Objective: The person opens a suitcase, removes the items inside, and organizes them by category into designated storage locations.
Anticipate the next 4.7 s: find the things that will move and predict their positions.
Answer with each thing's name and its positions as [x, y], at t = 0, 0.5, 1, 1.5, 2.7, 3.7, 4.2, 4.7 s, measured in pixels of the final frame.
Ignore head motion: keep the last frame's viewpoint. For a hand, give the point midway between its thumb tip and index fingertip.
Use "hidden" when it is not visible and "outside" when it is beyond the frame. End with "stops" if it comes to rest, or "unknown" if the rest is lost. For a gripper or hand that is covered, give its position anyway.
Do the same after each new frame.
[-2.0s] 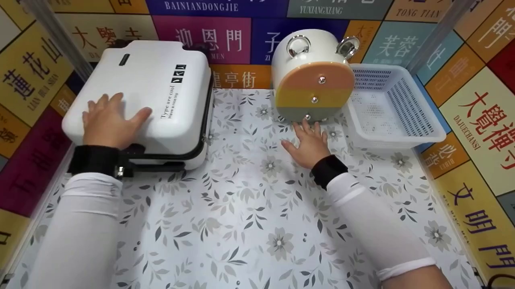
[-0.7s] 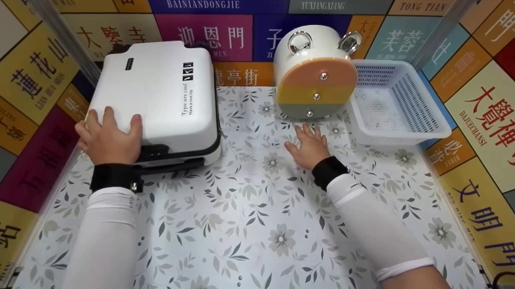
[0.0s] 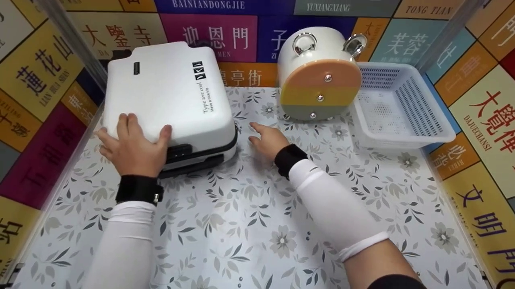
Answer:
small white suitcase: [167, 101] [171, 102] [172, 102] [175, 103] [178, 105] [182, 106] stops
left hand: [155, 116] [161, 118] [169, 124] [175, 127] [176, 130] [185, 129] [192, 131] [197, 131]
right hand: [255, 126] [247, 125] [250, 127] [257, 130] [262, 138] [264, 137] stops

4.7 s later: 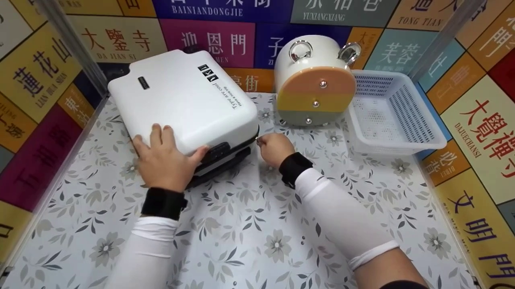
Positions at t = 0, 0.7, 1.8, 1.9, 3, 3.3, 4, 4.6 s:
left hand: [193, 134] [200, 135] [220, 130] [221, 131] [214, 138] [210, 138] [218, 128] [209, 123]

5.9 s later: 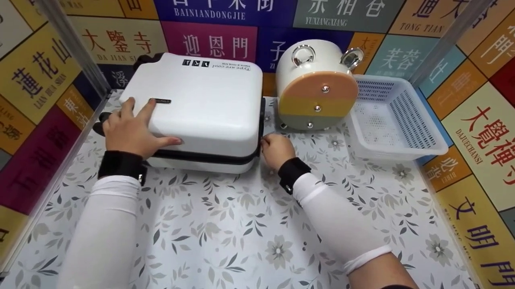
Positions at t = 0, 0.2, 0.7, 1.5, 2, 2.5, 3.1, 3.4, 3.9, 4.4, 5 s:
left hand: [173, 115] [174, 115] [179, 116] [182, 118] [183, 117] [185, 118] [186, 118] [187, 119] [189, 119] [191, 121] [183, 124]
right hand: [266, 137] [266, 137] [270, 140] [272, 143] [272, 143] [271, 145] [271, 148] [271, 148] [271, 147] [269, 148] [270, 142]

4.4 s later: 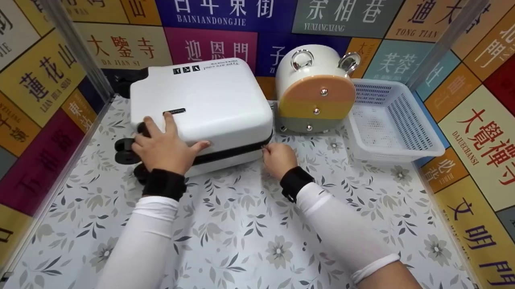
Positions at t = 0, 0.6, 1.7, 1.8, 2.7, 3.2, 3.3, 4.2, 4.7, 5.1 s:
left hand: [192, 123] [185, 126] [198, 133] [200, 133] [183, 133] [187, 132] [189, 132] [205, 133] [206, 133] [211, 129]
right hand: [269, 150] [270, 144] [262, 142] [261, 143] [259, 141] [258, 139] [256, 141] [256, 143] [256, 144] [252, 145]

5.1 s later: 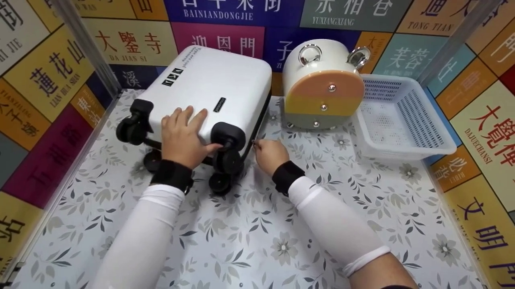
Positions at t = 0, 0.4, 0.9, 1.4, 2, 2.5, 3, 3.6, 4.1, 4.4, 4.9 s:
left hand: [218, 125] [181, 115] [183, 114] [191, 116] [197, 116] [198, 118] [201, 121] [204, 122] [209, 128] [199, 130] [192, 132]
right hand: [258, 141] [258, 141] [262, 142] [269, 143] [275, 145] [274, 152] [272, 150] [263, 151] [268, 142] [272, 138] [273, 138]

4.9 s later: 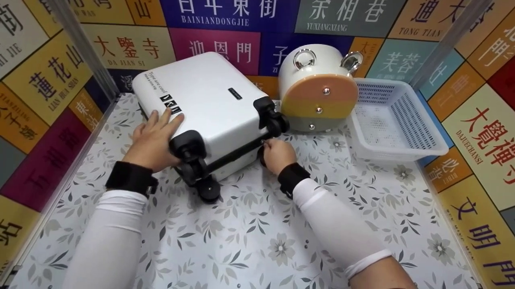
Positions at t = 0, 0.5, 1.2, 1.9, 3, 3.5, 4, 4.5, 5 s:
small white suitcase: [201, 109] [200, 109] [194, 111] [194, 112] [191, 114] [190, 113] [188, 112] [184, 112] [181, 116]
left hand: [189, 134] [185, 135] [194, 140] [207, 145] [208, 144] [217, 141] [215, 139] [214, 136] [221, 134]
right hand: [269, 141] [267, 141] [260, 144] [260, 142] [255, 146] [258, 141] [254, 148] [254, 142] [256, 152]

